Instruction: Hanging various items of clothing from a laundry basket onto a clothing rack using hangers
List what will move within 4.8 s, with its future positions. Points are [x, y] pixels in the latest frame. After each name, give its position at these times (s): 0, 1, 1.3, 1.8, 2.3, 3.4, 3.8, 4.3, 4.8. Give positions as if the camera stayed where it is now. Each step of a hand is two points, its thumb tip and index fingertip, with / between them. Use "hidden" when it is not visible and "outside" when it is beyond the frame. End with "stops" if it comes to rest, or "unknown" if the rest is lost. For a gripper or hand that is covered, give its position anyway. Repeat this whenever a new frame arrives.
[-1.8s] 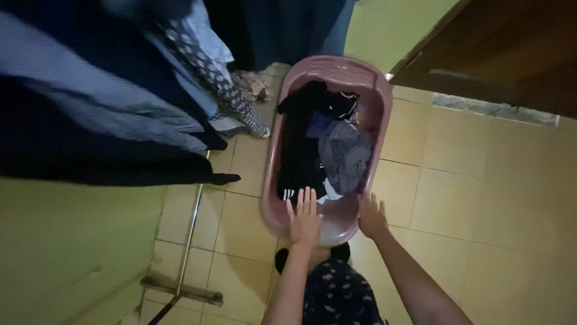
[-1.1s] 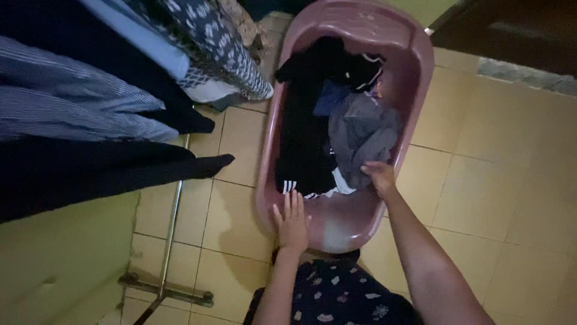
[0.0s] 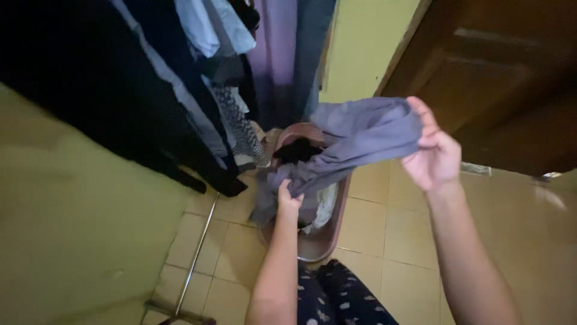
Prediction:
gray trousers: [347, 144] [296, 137] [307, 152] [293, 124] [293, 127] [317, 199] [318, 180] [313, 193] [307, 182]
left hand: [292, 170]/[292, 177] [307, 191]/[294, 181] [292, 165]/[287, 158] [272, 117]/[280, 108] [264, 112]/[271, 99] [314, 163]/[304, 154] [321, 153]/[319, 144] [313, 159]/[317, 144] [297, 155]/[302, 150]
right hand: [421, 142]/[411, 101] [330, 94]/[320, 94] [329, 88]/[318, 85] [332, 100]/[345, 56] [347, 127]/[361, 125] [311, 146]/[308, 145] [327, 151]/[327, 155] [318, 154]/[319, 160] [319, 160]/[321, 161]

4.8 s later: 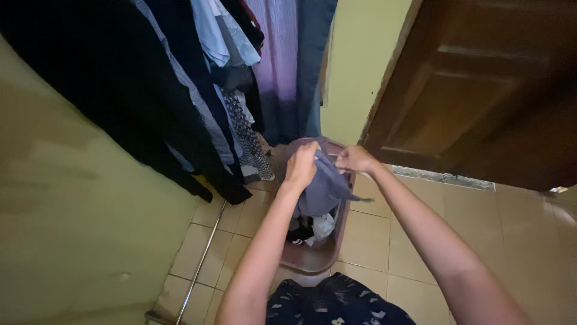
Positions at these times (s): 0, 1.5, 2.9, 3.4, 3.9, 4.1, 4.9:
gray trousers: [322, 183] [321, 165] [331, 164] [311, 164] [293, 157] [282, 145] [188, 197]
left hand: [313, 158]/[319, 153] [271, 139]/[275, 151] [266, 128]/[261, 124] [225, 130]/[243, 133] [215, 142]/[207, 138] [182, 122]/[145, 112] [38, 238]/[25, 252]
right hand: [333, 165]/[335, 167] [339, 134]/[326, 137] [402, 129]/[391, 106] [375, 107]/[369, 101] [371, 84]/[379, 72] [369, 59]/[392, 49] [230, 87]/[232, 78]

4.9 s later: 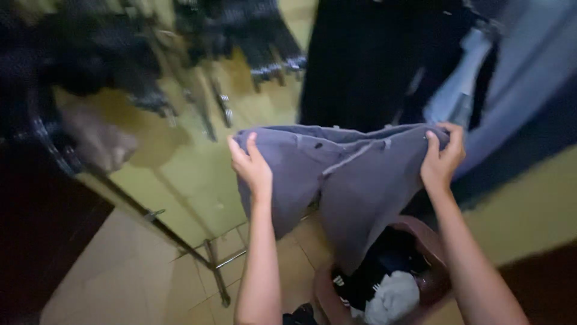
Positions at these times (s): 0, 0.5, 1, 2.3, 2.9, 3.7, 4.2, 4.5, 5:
gray trousers: [338, 181] [311, 179] [264, 220] [299, 209] [278, 234] [416, 261] [459, 274] [459, 284] [453, 258]
black clip hanger: hidden hidden hidden [219, 29] [275, 148] [459, 219] [510, 242] [516, 254] [507, 265]
left hand: [251, 135]/[236, 136] [279, 134]/[270, 131] [285, 161]/[289, 152] [299, 168]/[298, 163] [319, 195]/[319, 188] [448, 220]/[440, 214] [502, 238]/[502, 235] [487, 282]/[502, 240] [456, 229]/[474, 230]
right hand: [431, 131]/[439, 126] [370, 123]/[369, 119] [254, 18]/[242, 17] [217, 36]/[234, 30] [287, 168]/[285, 163] [450, 219]/[466, 205] [514, 248]/[507, 232] [534, 259]/[526, 249] [507, 268]/[494, 262]

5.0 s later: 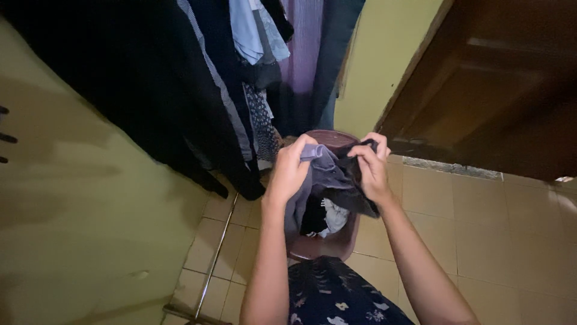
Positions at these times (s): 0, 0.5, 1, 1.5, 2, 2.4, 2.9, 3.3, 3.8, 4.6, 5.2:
gray trousers: [323, 179] [309, 177] [318, 175] [314, 173] [282, 159] [307, 153] [331, 167] [337, 179] [345, 187] [351, 192] [356, 203]
black clip hanger: [359, 152] [348, 150] [340, 154] [339, 151] [311, 111] [303, 58] [323, 86] [340, 109] [344, 131] [340, 137] [341, 160]
left hand: [309, 155]/[319, 146] [310, 141]/[314, 134] [317, 125]/[303, 118] [310, 125]/[307, 121] [234, 105]/[228, 103] [185, 82]/[187, 75] [228, 99]/[236, 94] [351, 129]/[344, 96] [355, 135]/[354, 112] [337, 144]/[353, 121] [368, 192]/[369, 137]
right hand: [360, 154]/[351, 155] [341, 155]/[332, 157] [310, 178]/[345, 128] [307, 168]/[327, 135] [340, 169]/[347, 161] [385, 130]/[382, 126] [370, 119]/[371, 110] [348, 132]/[357, 124] [360, 151]/[364, 144] [371, 157]/[376, 148] [372, 148]/[378, 140]

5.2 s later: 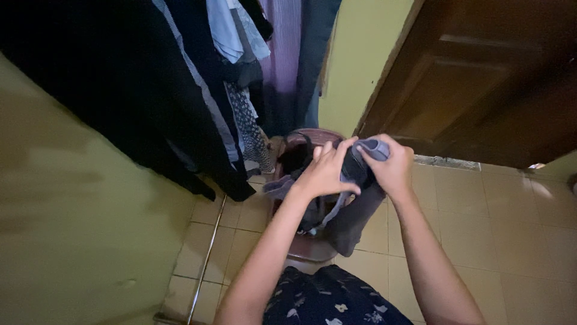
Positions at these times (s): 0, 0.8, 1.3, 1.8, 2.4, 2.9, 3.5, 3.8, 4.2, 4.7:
gray trousers: [347, 206] [336, 199] [333, 199] [310, 201] [204, 113] [131, 92] [120, 88] stops
black clip hanger: [329, 162] [320, 154] [312, 152] [274, 148] [100, 8] outside hidden hidden hidden hidden
black pants with white stripes: [287, 230] [287, 230] [287, 230] [287, 230] [287, 230] [287, 230] [287, 230] [287, 230] [287, 230] [296, 168]
left hand: [358, 194]/[355, 139] [330, 160]/[344, 107] [331, 167]/[339, 116] [301, 171]/[308, 120] [167, 171]/[128, 152] [159, 194]/[131, 174] [230, 200]/[207, 176] [265, 211]/[242, 191] [289, 238]/[279, 213] [287, 238]/[277, 218]
right hand: [359, 149]/[365, 140] [343, 166]/[337, 134] [339, 173]/[340, 154] [315, 179]/[308, 156] [165, 43]/outside outside [200, 122]/[180, 92] [312, 165]/[301, 141] [352, 227]/[350, 207] [324, 229]/[317, 221]

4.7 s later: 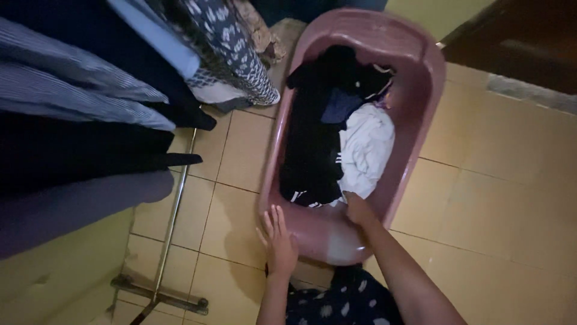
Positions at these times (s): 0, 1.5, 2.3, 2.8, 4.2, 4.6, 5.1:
black pants with white stripes: [312, 162] hidden outside [144, 310] outside outside outside
left hand: [293, 234]/[278, 207] [474, 175]/[495, 76] [103, 198]/[83, 185] outside outside outside outside

